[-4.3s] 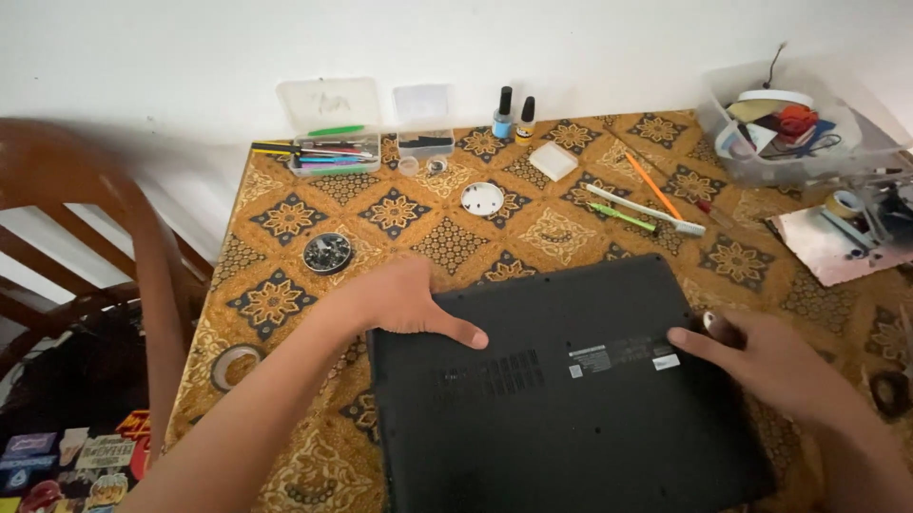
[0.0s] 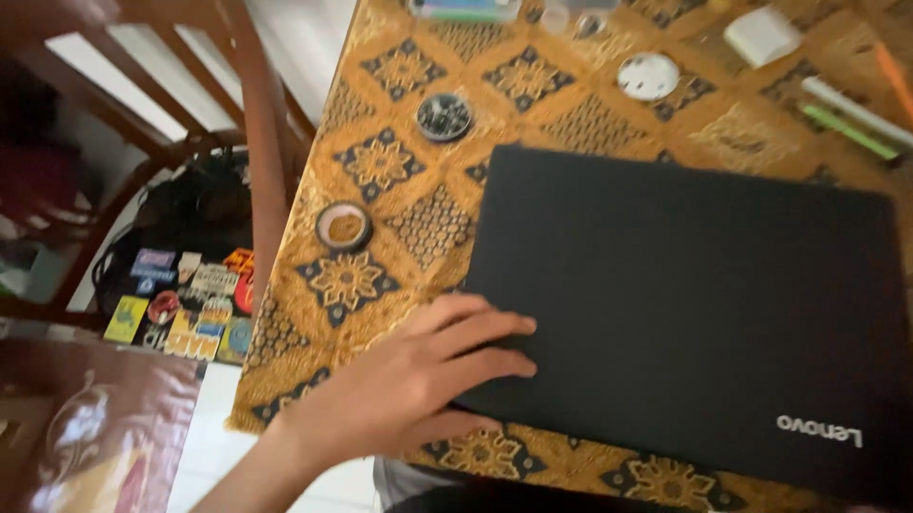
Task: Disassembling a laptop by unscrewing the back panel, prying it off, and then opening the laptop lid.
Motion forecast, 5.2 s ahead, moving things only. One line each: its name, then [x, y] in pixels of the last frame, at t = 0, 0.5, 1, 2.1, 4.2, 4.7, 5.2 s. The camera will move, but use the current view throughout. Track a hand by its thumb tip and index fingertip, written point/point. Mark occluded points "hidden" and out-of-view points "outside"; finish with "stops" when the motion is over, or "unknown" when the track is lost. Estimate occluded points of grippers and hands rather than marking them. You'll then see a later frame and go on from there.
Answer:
black Lenovo laptop: [685, 313] [691, 312] [700, 320] [713, 256] [698, 211] [701, 190] [702, 204]
left hand: [503, 428]/[535, 370] [535, 434]/[577, 345] [604, 443]/[635, 381] outside/[773, 8] [630, 441]/[694, 349] [635, 437]/[696, 347] [683, 441]/[726, 346]

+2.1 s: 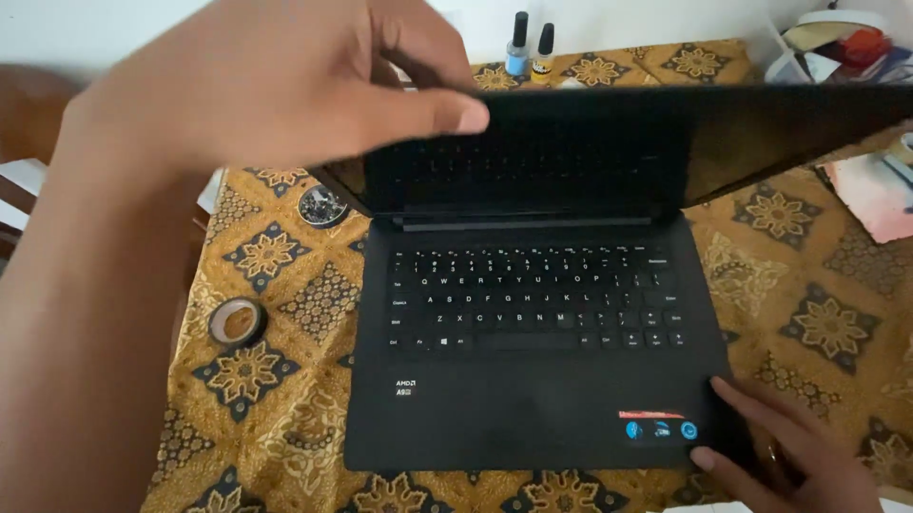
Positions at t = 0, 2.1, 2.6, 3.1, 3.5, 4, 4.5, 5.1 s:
black Lenovo laptop: [539, 285] [518, 253] [519, 235] [533, 243] [539, 235] [535, 232] [535, 229] [541, 235]
left hand: [470, 120]/[475, 120] [499, 461]/[544, 365] [506, 457]/[546, 363] [541, 449]/[570, 357] [674, 439]/[713, 323] [672, 440]/[711, 322] [672, 439]/[711, 320] [706, 395]/[704, 287]

